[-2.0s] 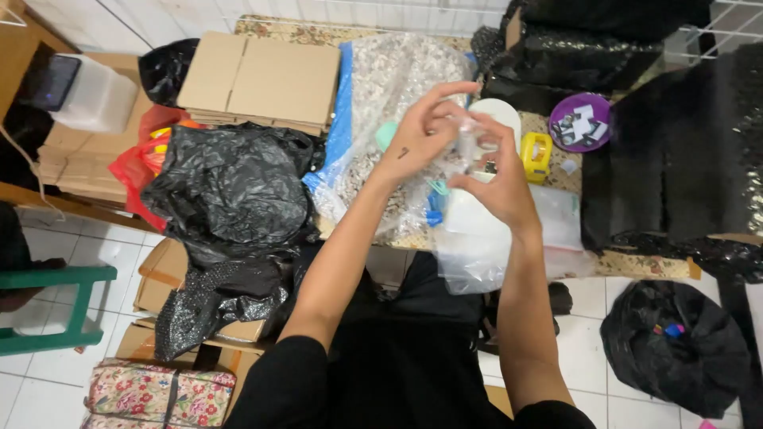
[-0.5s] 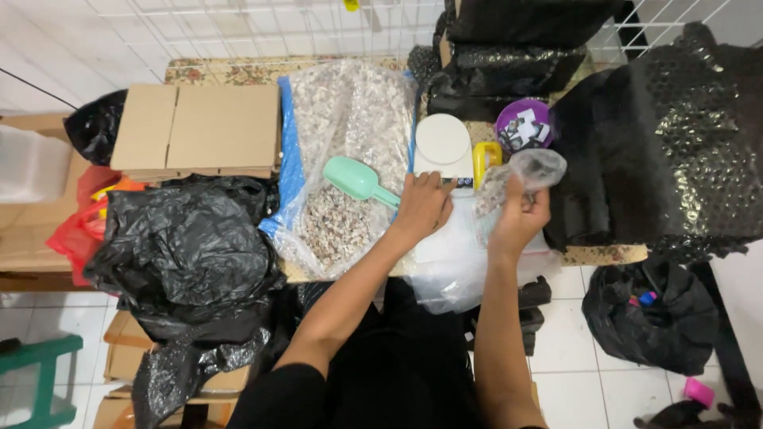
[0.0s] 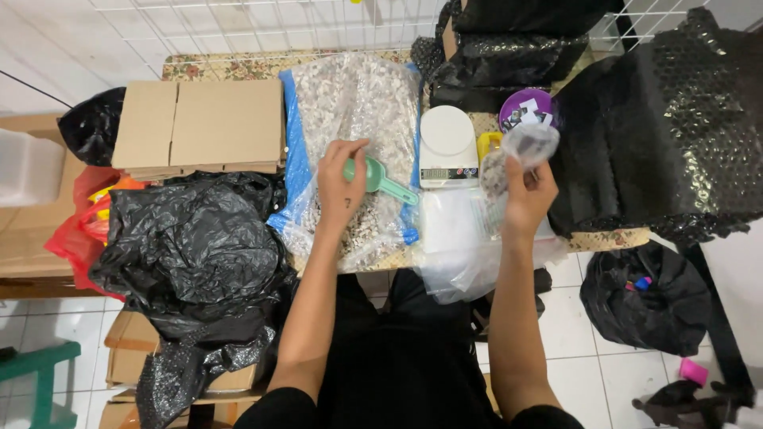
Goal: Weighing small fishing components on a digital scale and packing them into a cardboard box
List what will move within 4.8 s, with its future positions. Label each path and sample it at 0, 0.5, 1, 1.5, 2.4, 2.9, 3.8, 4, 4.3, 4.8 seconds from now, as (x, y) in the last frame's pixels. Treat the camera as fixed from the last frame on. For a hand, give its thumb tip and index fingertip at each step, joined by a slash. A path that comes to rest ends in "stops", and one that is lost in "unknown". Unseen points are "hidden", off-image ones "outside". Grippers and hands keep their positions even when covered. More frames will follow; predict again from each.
small clear plastic bag of fishing components: (516, 155) (472, 118) (460, 119) (468, 116) (468, 116) (468, 116) (460, 121) (460, 130) stops
mint green plastic scoop: (379, 179) (379, 179) (379, 179) (379, 179) (396, 163) (448, 159) (499, 105) (491, 113) (495, 100) (497, 112)
left hand: (359, 152)/(369, 142) (360, 161)/(371, 153) (393, 157)/(405, 149) (364, 155)/(375, 147) (366, 156)/(353, 139) (392, 136)/(407, 127) (461, 122)/(460, 109) (464, 114)/(458, 104) (462, 101)/(468, 100) (459, 100)/(470, 83)
right hand: (511, 155)/(529, 142) (472, 126)/(478, 120) (455, 124)/(461, 114) (454, 145)/(458, 139) (409, 180)/(404, 178) (466, 171)/(470, 163) (505, 91)/(512, 96) (497, 93)/(505, 100) (500, 82)/(501, 82) (501, 103)/(500, 100)

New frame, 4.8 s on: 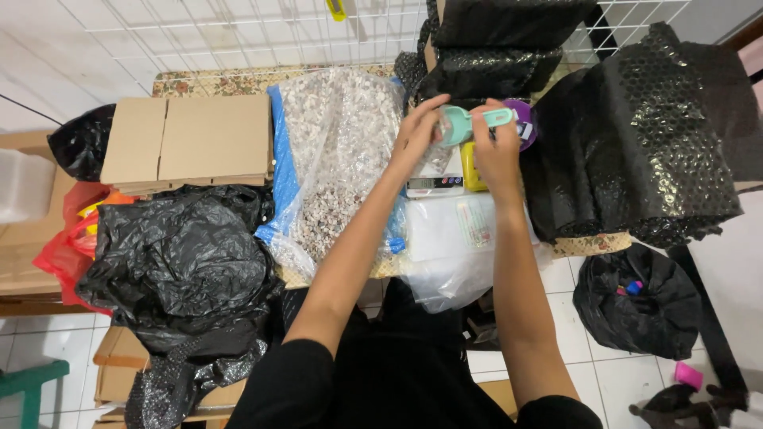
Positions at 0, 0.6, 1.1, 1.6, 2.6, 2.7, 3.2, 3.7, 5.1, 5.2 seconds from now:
mint green plastic scoop: (466, 124) (474, 127) (476, 145) (468, 146) (489, 141) (491, 139) (482, 151) (383, 192) (482, 141) (480, 141)
left hand: (439, 113)/(448, 96) (443, 162)/(419, 110) (425, 152)/(422, 123) (417, 153)/(430, 130) (430, 157)/(436, 152) (434, 159)/(444, 153) (423, 149)/(438, 128) (312, 137)/(320, 125) (447, 124)/(447, 119) (450, 128)/(448, 120)
right hand: (477, 115)/(476, 112) (494, 116)/(494, 117) (485, 149)/(492, 143) (479, 153)/(482, 145) (513, 145)/(498, 156) (519, 144)/(501, 154) (520, 157)/(508, 166) (402, 199)/(401, 185) (493, 146)/(496, 141) (492, 146)/(496, 141)

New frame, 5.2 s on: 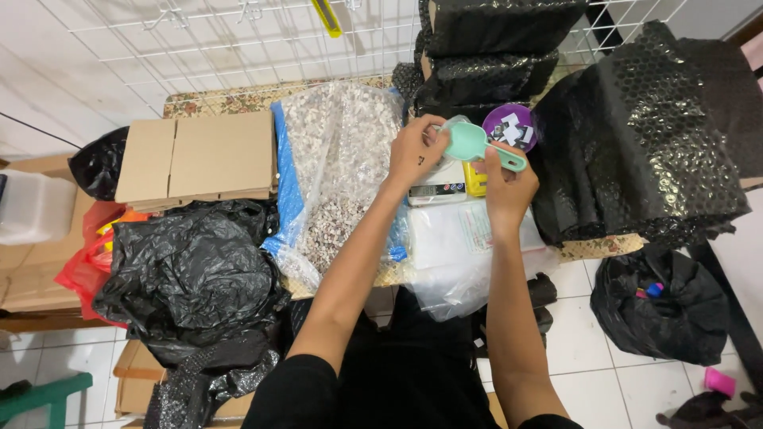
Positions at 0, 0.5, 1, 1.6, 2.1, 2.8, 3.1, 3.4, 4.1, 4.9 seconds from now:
small clear plastic bag of fishing components: (448, 137) (451, 142) (450, 146) (439, 148) (434, 147) (434, 147) (431, 148) (434, 147) (439, 146) (442, 137)
mint green plastic scoop: (475, 144) (469, 144) (469, 146) (466, 153) (459, 157) (462, 153) (453, 155) (459, 151) (484, 157) (496, 146)
left hand: (448, 133)/(445, 125) (452, 123)/(458, 118) (458, 132)/(461, 120) (416, 163)/(418, 148) (423, 162)/(423, 147) (421, 158)/(422, 149) (422, 160)/(420, 145) (422, 156)/(418, 153) (420, 158)/(416, 160) (431, 167)/(436, 149)
right hand: (488, 149)/(492, 144) (476, 146)/(481, 142) (477, 140)/(476, 134) (473, 160)/(476, 147) (461, 168)/(466, 152) (481, 155)/(475, 146) (463, 165)/(458, 149) (481, 148)/(475, 145) (517, 154)/(502, 153) (540, 149)/(522, 146)

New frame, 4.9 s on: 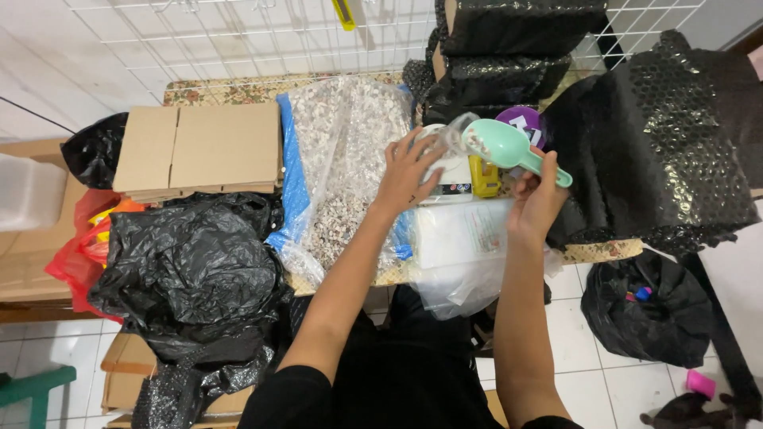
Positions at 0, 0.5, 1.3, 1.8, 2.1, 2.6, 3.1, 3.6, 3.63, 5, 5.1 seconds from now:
small clear plastic bag of fishing components: (454, 137) (458, 146) (458, 146) (466, 149) (460, 149) (452, 152) (449, 146) (456, 141) stops
mint green plastic scoop: (508, 148) (392, 209) (509, 163) (483, 160) (478, 156) (475, 161) (475, 153) (491, 148) (491, 147) (384, 222) (382, 222)
left hand: (441, 166)/(447, 148) (335, 126)/(345, 115) (430, 155)/(437, 143) (469, 146)/(473, 141) (451, 145)/(455, 141) (426, 161)/(429, 149) (429, 159)/(429, 153) (441, 173)/(455, 172) (442, 172)/(457, 168) (321, 142)/(332, 142) (315, 145)/(324, 141)
right hand: (553, 153)/(534, 149) (406, 208)/(406, 201) (534, 167)/(524, 163) (487, 161)/(488, 153) (484, 162)/(483, 151) (476, 165)/(479, 158) (499, 148)/(492, 166) (520, 153)/(508, 168) (522, 152)/(508, 168) (397, 226)/(390, 215) (400, 217)/(391, 215)

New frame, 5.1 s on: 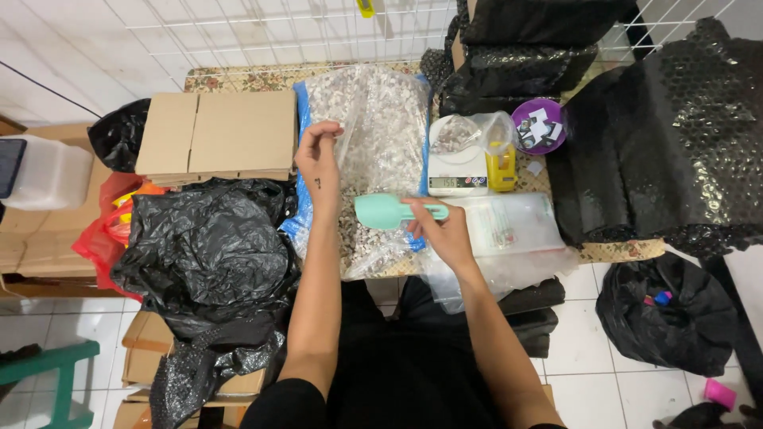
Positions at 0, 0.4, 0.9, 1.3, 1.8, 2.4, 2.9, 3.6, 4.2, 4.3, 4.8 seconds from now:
small clear plastic bag of fishing components: (475, 133) (475, 133) (475, 133) (478, 133) (482, 137) (470, 137) (464, 138) (471, 130) (470, 113) (470, 110) (462, 116)
mint green plastic scoop: (393, 211) (472, 171) (534, 164) (517, 148) (503, 144) (495, 146) (489, 144) (526, 140) (542, 156) (541, 158) (542, 165)
left hand: (329, 132)/(338, 128) (342, 138)/(352, 134) (392, 152)/(403, 148) (482, 145)/(476, 129) (488, 138)/(490, 130) (440, 152)/(446, 134) (441, 152)/(447, 135) (463, 164)/(478, 152) (456, 126)/(465, 112) (460, 122)/(468, 107) (448, 119)/(456, 121)
right hand: (411, 207)/(403, 204) (511, 178)/(496, 179) (565, 180)/(554, 170) (542, 157)/(535, 151) (502, 151)/(504, 139) (498, 155)/(496, 141) (511, 144)/(504, 139) (563, 147)/(546, 154) (586, 172)/(565, 173) (585, 175)/(564, 174) (587, 179)/(565, 181)

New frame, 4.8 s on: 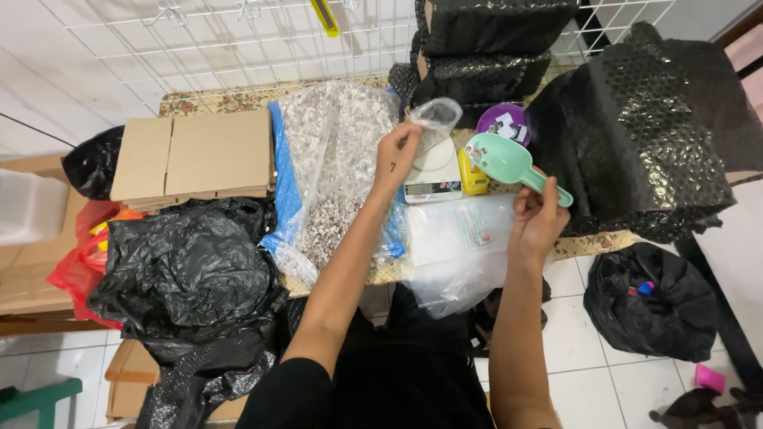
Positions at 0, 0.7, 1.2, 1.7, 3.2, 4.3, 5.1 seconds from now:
small clear plastic bag of fishing components: (432, 124) (442, 143) stops
mint green plastic scoop: (509, 164) (456, 172) (370, 215) (374, 206) (290, 105) (264, 65) (264, 65)
left hand: (417, 127)/(426, 129) (315, 149)/(325, 144) (294, 166)/(305, 161) (293, 175)/(303, 168) (325, 172)/(327, 170) (324, 170)/(329, 166) (334, 170)/(344, 164)
right hand: (551, 175)/(532, 178) (498, 177)/(484, 183) (397, 212)/(385, 210) (391, 217)/(383, 205) (313, 113)/(310, 100) (308, 116)/(313, 103) (450, 167)/(487, 118)

